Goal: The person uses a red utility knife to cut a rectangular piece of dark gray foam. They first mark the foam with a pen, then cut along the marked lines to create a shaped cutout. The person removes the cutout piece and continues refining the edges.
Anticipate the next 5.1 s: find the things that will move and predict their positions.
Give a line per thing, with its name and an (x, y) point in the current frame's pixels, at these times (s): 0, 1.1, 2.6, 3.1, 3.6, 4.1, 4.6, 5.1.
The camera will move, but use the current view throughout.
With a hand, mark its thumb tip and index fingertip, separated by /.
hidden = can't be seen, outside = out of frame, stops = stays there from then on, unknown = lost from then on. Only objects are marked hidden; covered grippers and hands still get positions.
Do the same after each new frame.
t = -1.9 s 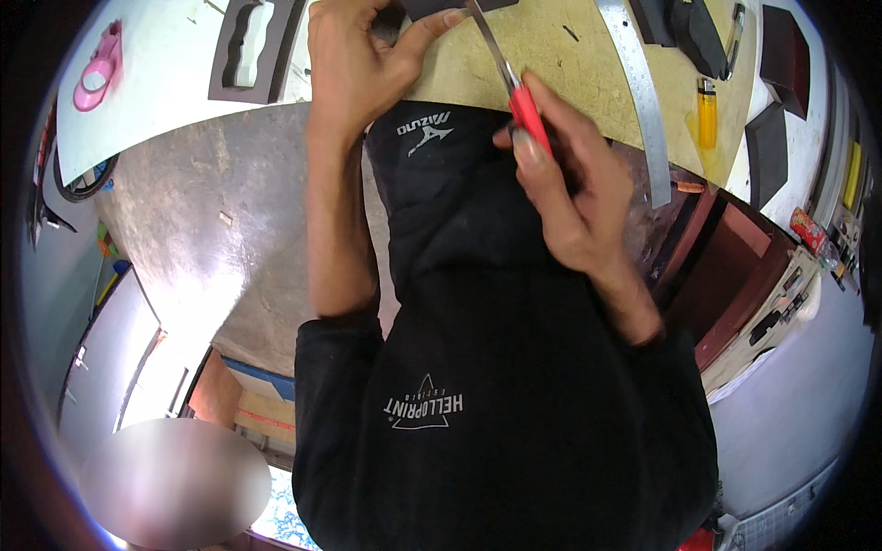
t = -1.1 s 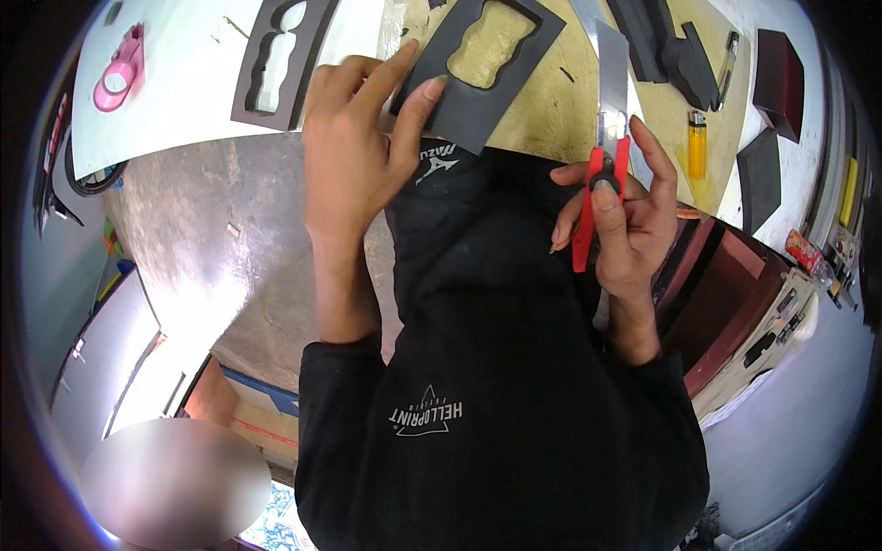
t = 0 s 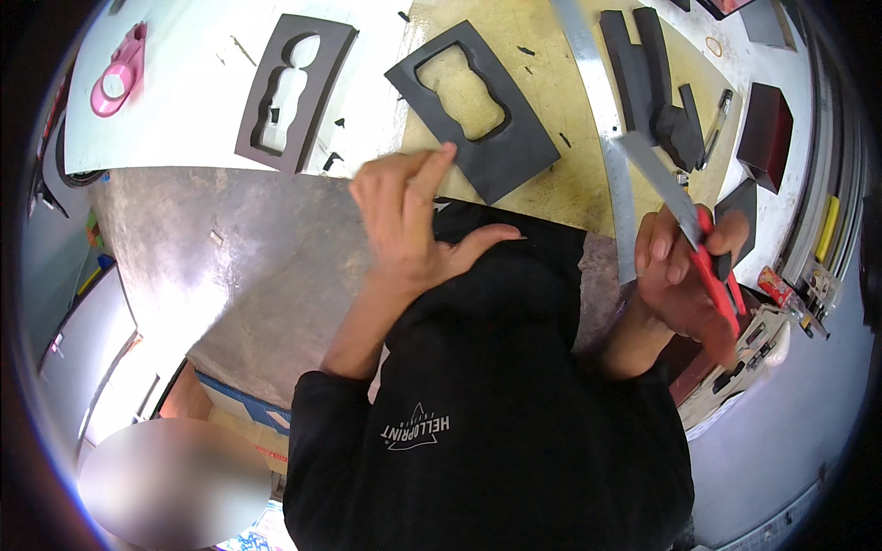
red utility knife: (700, 244) (601, 312) (614, 258) (604, 257) (619, 255) (623, 251) (624, 223) (594, 217)
dark gray foam rectangle with one wavy cutout: (471, 110) (471, 110) (471, 110) (471, 110) (471, 110) (471, 110) (462, 94) (469, 106)
left hand: (513, 233)/(453, 143) (587, 300)/(567, 252) (625, 288)/(593, 273) (608, 273)/(578, 254) (585, 279)/(568, 249) (467, 138)/(456, 105) (500, 184)/(465, 106) (497, 185)/(461, 117)
right hand: (717, 367)/(724, 201) (561, 308)/(600, 224) (570, 235)/(601, 193) (544, 250)/(578, 176) (577, 336)/(547, 219) (571, 275)/(593, 203) (577, 196)/(603, 164) (552, 159)/(562, 133)

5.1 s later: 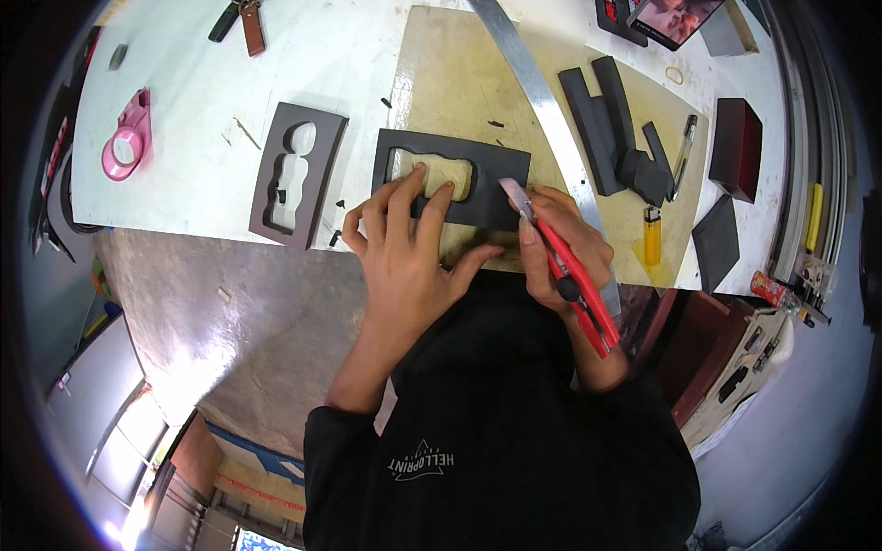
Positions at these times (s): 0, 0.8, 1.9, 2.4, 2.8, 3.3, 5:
red utility knife: (566, 269) (572, 297) (612, 301) (627, 303) (619, 301) (584, 297) (583, 275)
dark gray foam rectangle with one wavy cutout: (451, 179) (452, 181) (452, 181) (452, 181) (452, 181) (452, 181) (475, 162)
left hand: (483, 246)/(445, 190) (530, 355)/(521, 308) (589, 339)/(587, 308) (611, 364)/(598, 323) (607, 360)/(594, 322) (583, 334)/(579, 307) (469, 242)/(466, 172)
right hand: (525, 222)/(531, 198) (498, 326)/(528, 234) (552, 415)/(588, 341) (572, 410)/(602, 333) (573, 354)/(589, 292) (648, 390)/(565, 258) (545, 243)/(551, 213)

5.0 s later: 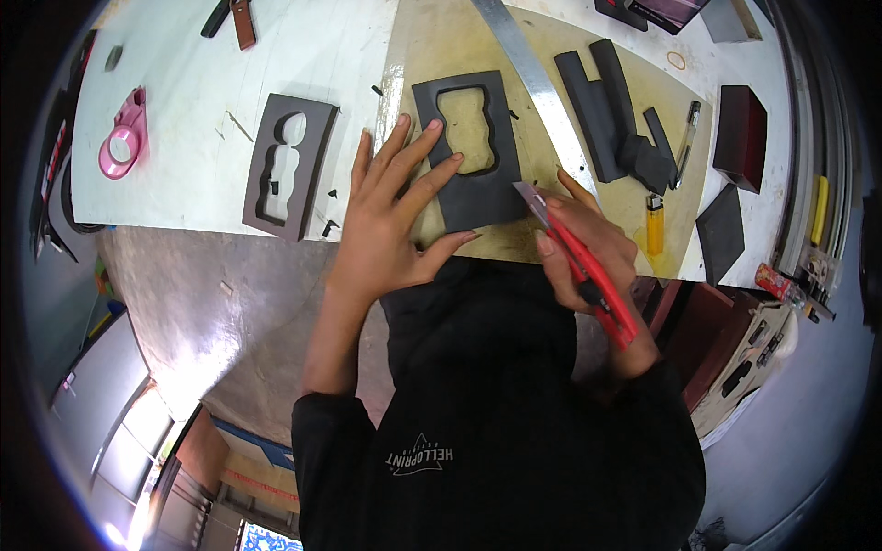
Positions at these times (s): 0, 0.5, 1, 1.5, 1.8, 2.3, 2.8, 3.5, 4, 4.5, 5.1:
red utility knife: (582, 264) (504, 274) (493, 266) (501, 273) (497, 269) (490, 267) (481, 268) (473, 271) (482, 275) (491, 278) (502, 280)
dark gray foam rectangle with one wavy cutout: (470, 149) (461, 142) (460, 133) (461, 136) (461, 134) (460, 133) (461, 133) (460, 132) (461, 135) (460, 135) (471, 139)
left hand: (465, 230)/(460, 158) (468, 224)/(442, 146) (459, 215)/(445, 149) (468, 222)/(448, 151) (471, 220)/(448, 152) (463, 217)/(444, 151) (463, 215)/(446, 151) (467, 212)/(448, 153) (466, 214)/(450, 150) (462, 212)/(451, 150) (461, 227)/(456, 151)
right hand: (542, 231)/(548, 200) (481, 224)/(497, 201) (475, 222)/(493, 196) (482, 225)/(502, 199) (477, 223)/(498, 196) (475, 222)/(497, 196) (475, 221)/(491, 198) (468, 220)/(486, 197) (471, 224)/(481, 200) (471, 233)/(480, 200) (480, 244)/(480, 211)

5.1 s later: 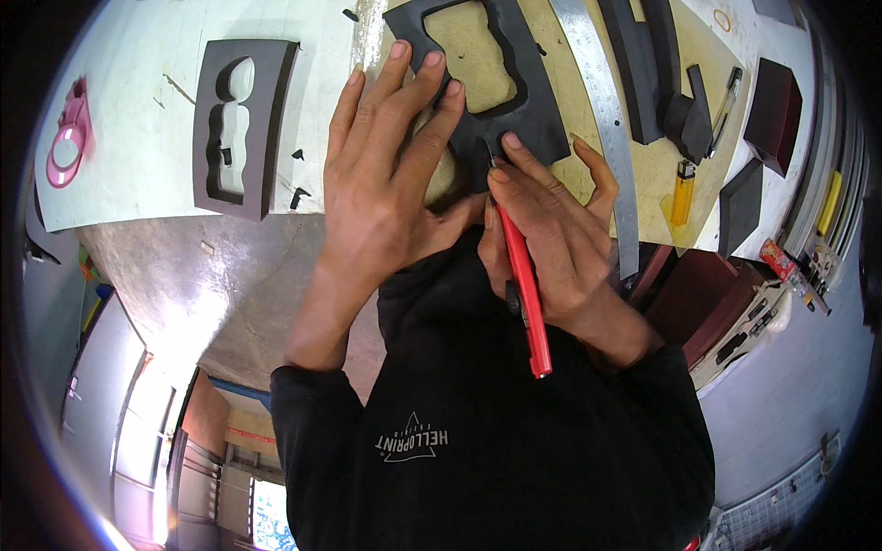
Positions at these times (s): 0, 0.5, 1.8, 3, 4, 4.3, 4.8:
red utility knife: (520, 262) (534, 266) (562, 281) (481, 283) (510, 283) (519, 286) (535, 287)
dark gray foam rectangle with one wavy cutout: (480, 76) (490, 82) (518, 98) (501, 105) (511, 126) (515, 134) (521, 154)
left hand: (463, 184)/(460, 92) (463, 189)/(469, 93) (460, 199)/(492, 100) (457, 193)/(414, 115) (460, 204)/(434, 111) (457, 203)/(443, 105) (453, 208)/(466, 106)
right hand: (491, 212)/(493, 174) (508, 214)/(498, 191) (522, 241)/(512, 214) (449, 241)/(443, 204) (482, 226)/(461, 211) (480, 241)/(470, 216) (498, 235)/(476, 222)

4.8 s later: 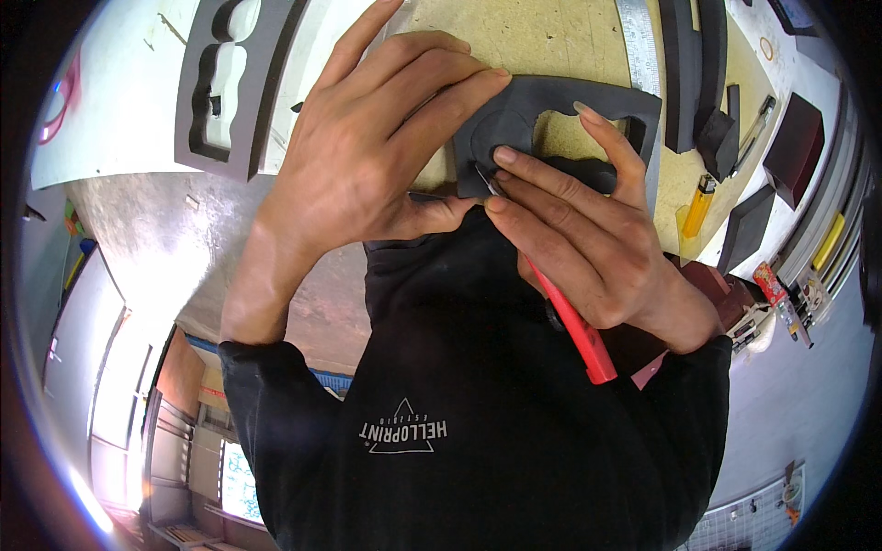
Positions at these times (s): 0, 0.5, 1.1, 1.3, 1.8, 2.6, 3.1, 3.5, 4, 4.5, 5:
red utility knife: (551, 287) (570, 288) (698, 250) (684, 228) (620, 260) (551, 241) (519, 250) (513, 250) (535, 255) (612, 227) (574, 234)
dark gray foam rectangle with one wavy cutout: (555, 141) (547, 163) (542, 171) (541, 168) (517, 147) stops
left hand: (469, 187)/(504, 77) (441, 174)/(525, 86) (416, 169)/(548, 92) (422, 157)/(540, 56) (460, 155)/(435, 81) (461, 161)/(460, 82) (457, 169)/(458, 81) (469, 172)/(464, 81) (471, 172)/(459, 86) (474, 174)/(448, 82) (469, 176)/(453, 79)
right hand: (516, 224)/(497, 208) (523, 237)/(507, 215) (621, 232)/(627, 171) (637, 198)/(661, 155) (576, 230)/(612, 186) (505, 183)/(520, 144) (491, 181)/(507, 145) (479, 198)/(495, 149) (510, 193)/(499, 164) (548, 187)/(549, 152) (528, 187)/(523, 165)

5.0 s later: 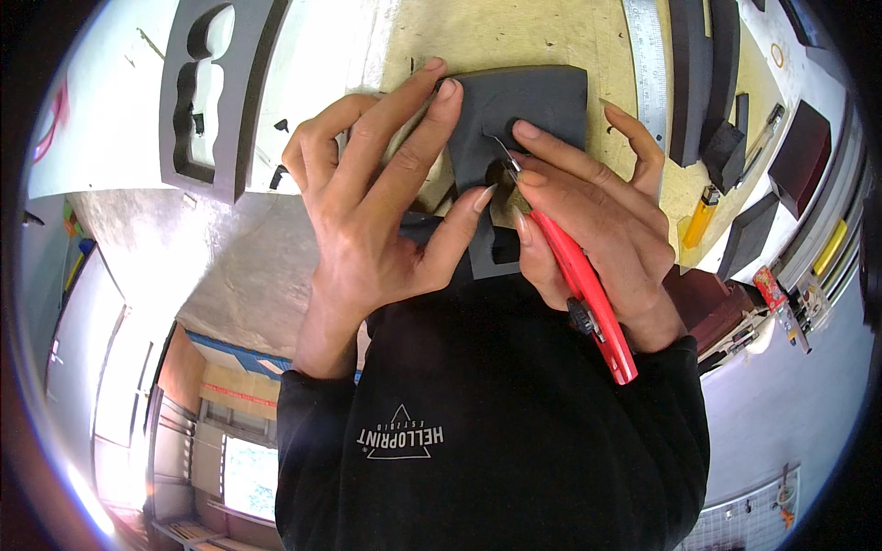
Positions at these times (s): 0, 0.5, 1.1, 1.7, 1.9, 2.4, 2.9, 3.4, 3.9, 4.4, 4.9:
red utility knife: (569, 259) (570, 270) (624, 246) (624, 231) (623, 233) (613, 246) (630, 250) (728, 234) (653, 260) (628, 261) (621, 264)
left hand: (462, 190)/(443, 90) (465, 188)/(439, 91) (467, 189)/(446, 86) (463, 174)/(471, 57) unknown
right hand: (522, 208)/(517, 186) (517, 217)/(508, 194) (546, 208)/(532, 172) (546, 191)/(538, 159) (549, 192)/(537, 164) (553, 190)/(523, 178) (564, 189)/(525, 171) (684, 202)/(714, 156) (604, 224)/(636, 173) (583, 212)/(617, 174) (575, 215)/(610, 181)

